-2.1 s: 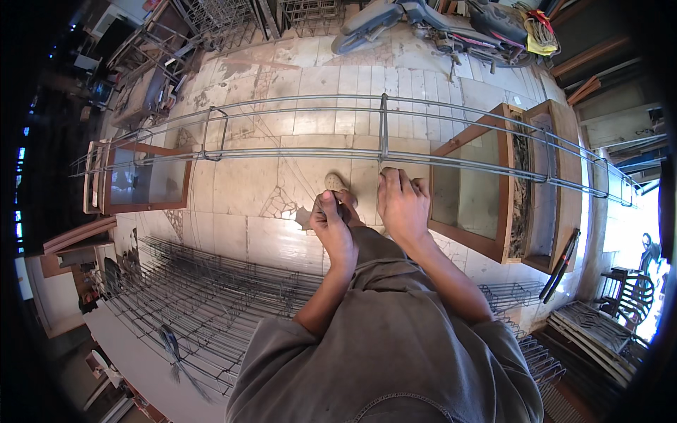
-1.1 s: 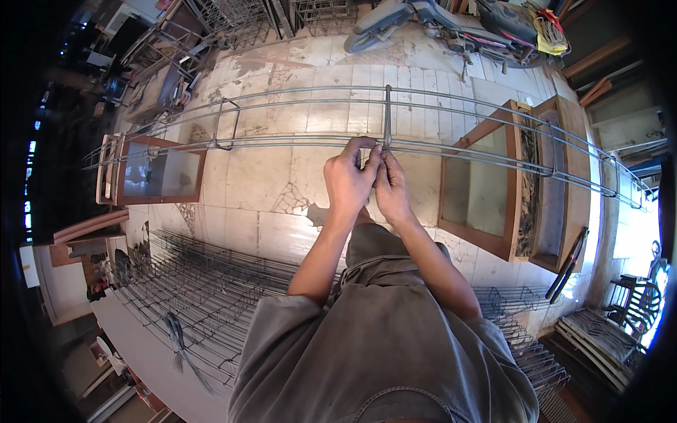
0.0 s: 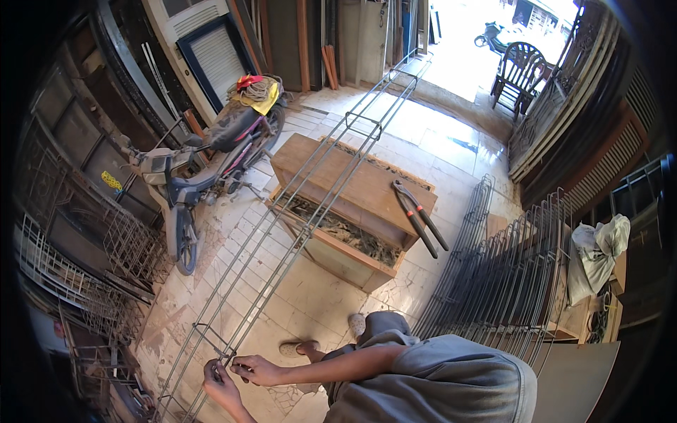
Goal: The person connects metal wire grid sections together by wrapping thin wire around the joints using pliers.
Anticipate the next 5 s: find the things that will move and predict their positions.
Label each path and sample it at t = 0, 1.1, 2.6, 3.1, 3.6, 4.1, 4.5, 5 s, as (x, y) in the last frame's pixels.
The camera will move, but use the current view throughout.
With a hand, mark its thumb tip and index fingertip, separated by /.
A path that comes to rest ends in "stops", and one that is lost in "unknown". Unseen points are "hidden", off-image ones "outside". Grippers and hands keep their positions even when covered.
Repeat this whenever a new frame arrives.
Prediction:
thin tie wire: hidden (215, 328) (207, 404) (234, 392) (263, 377) (254, 379) (243, 356) (244, 351)
left hand: (217, 363)/(215, 361) (228, 356)/(225, 359) (215, 408)/(221, 406) (267, 422)/(266, 421) (253, 380)/(249, 383) (234, 380)/(228, 380) (229, 360)/(223, 355) (229, 361)/(222, 357)
right hand: (232, 369)/(234, 370) (242, 362)/(240, 360) (238, 356)/(246, 366) (269, 420)/(245, 414) (276, 376)/(273, 372) (274, 376)/(270, 372) (259, 358)/(259, 356) (263, 355)/(262, 354)

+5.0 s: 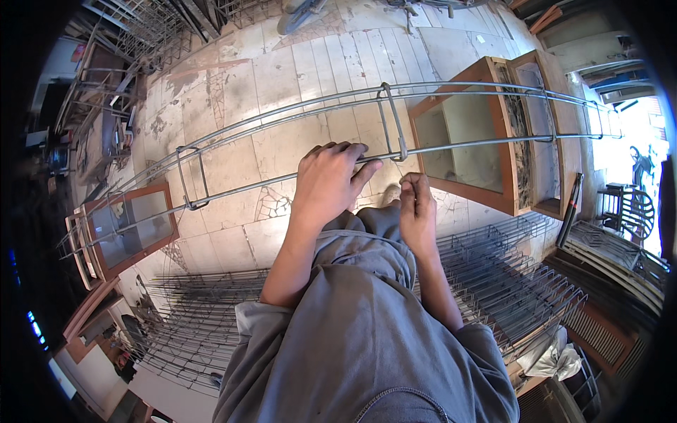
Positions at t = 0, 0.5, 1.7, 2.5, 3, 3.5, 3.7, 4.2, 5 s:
thin tie wire: (398, 167) (401, 162) (396, 156) (409, 154) (404, 148) (411, 149) (406, 142) (398, 149) (398, 159)
left hand: (377, 165)/(362, 152) (400, 150)/(390, 148) (398, 163)/(391, 155) (402, 163)/(393, 163) (403, 158)/(390, 160) (398, 156)/(388, 157) (399, 154)/(388, 154) (396, 157)/(386, 155) (392, 168)/(388, 155)
right hand: (406, 186)/(404, 183) (398, 177)/(398, 172) (403, 145)/(381, 108) (412, 119)/(425, 126) (422, 120)/(432, 123) (427, 167)/(420, 155) (418, 160)/(416, 141) (401, 169)/(410, 135) (399, 168)/(405, 165)

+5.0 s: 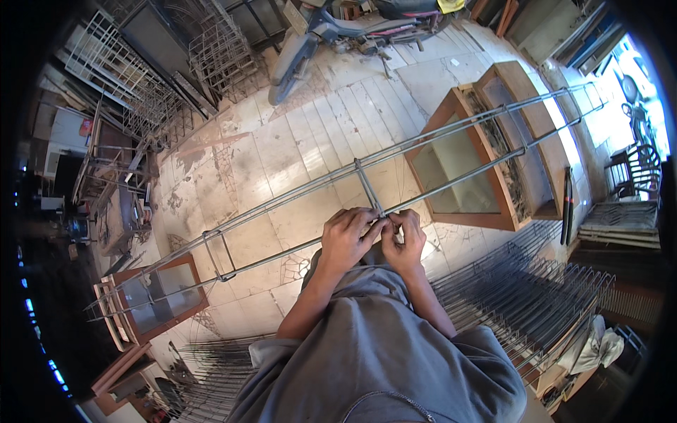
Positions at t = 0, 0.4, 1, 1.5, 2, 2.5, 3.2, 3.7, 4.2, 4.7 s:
left hand: (381, 222)/(375, 212) (375, 219)/(374, 210) (380, 220)/(378, 212) (382, 219)/(374, 209) (380, 208)/(376, 213) (380, 204)/(375, 209) (391, 218)/(390, 211) (379, 223)/(379, 213) (369, 217)/(377, 210) (372, 219)/(372, 202)
right hand: (389, 220)/(392, 217) (389, 225)/(388, 217) (408, 228)/(408, 215) (350, 220)/(338, 213) (387, 218)/(386, 201) (395, 213)/(397, 207) (375, 244)/(383, 222) (371, 260)/(389, 229) (537, 239)/(547, 234) (558, 215)/(575, 202)

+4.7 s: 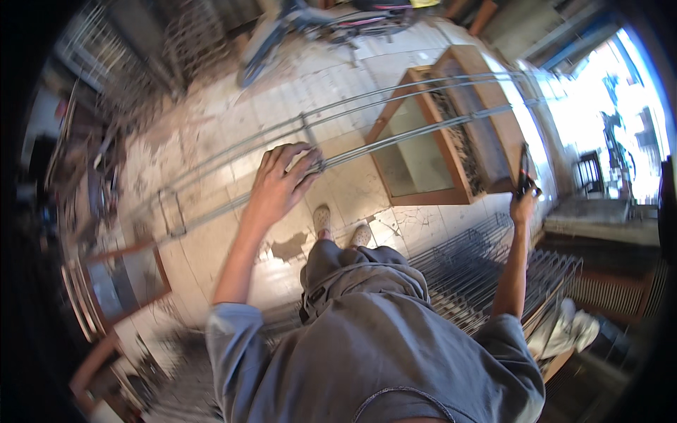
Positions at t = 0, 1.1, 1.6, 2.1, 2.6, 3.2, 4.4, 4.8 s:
black pliers with red-banded handles: (525, 172) (352, 185) (337, 177) (327, 174) (318, 168) (342, 174) (283, 193) (280, 197)
thin tie wire: hidden (328, 174) (320, 170) (317, 169) (291, 168) (276, 174) (290, 163) (299, 165)
left hand: (308, 176)/(307, 158) (327, 196)/(315, 178) (338, 180)/(331, 169) (336, 177)/(332, 172) (319, 198)/(317, 191) (394, 186)/(369, 143) (318, 230)/(313, 213) (295, 229)/(290, 216)
right hand: (513, 191)/(530, 177) (399, 247)/(378, 207) (381, 237)/(357, 189) (384, 212)/(366, 187) (348, 158)/(369, 166) (329, 155)/(342, 138) (221, 250)/(223, 233) (226, 248)/(229, 236)

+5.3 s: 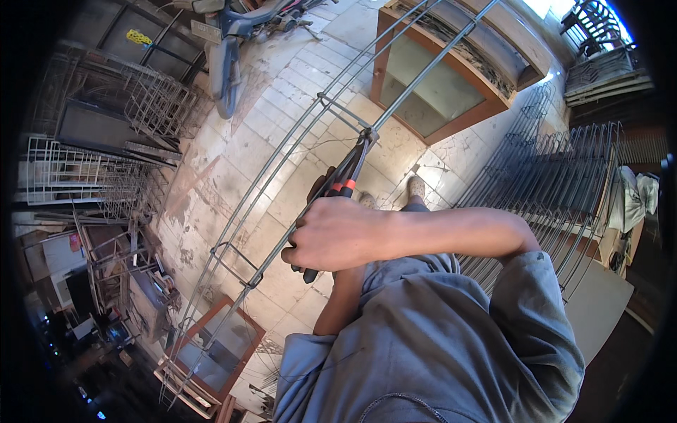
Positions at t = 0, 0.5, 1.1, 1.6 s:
black pliers with red-banded handles: (342, 185) (338, 187) (286, 204) (421, 81)
left hand: (358, 198)/(345, 189) (353, 196)/(340, 188) (370, 197)/(339, 183) (437, 95)/(395, 65)
right hand: (313, 252)/(307, 248) (312, 252)/(308, 247) (274, 219)/(277, 204) (433, 18)/outside

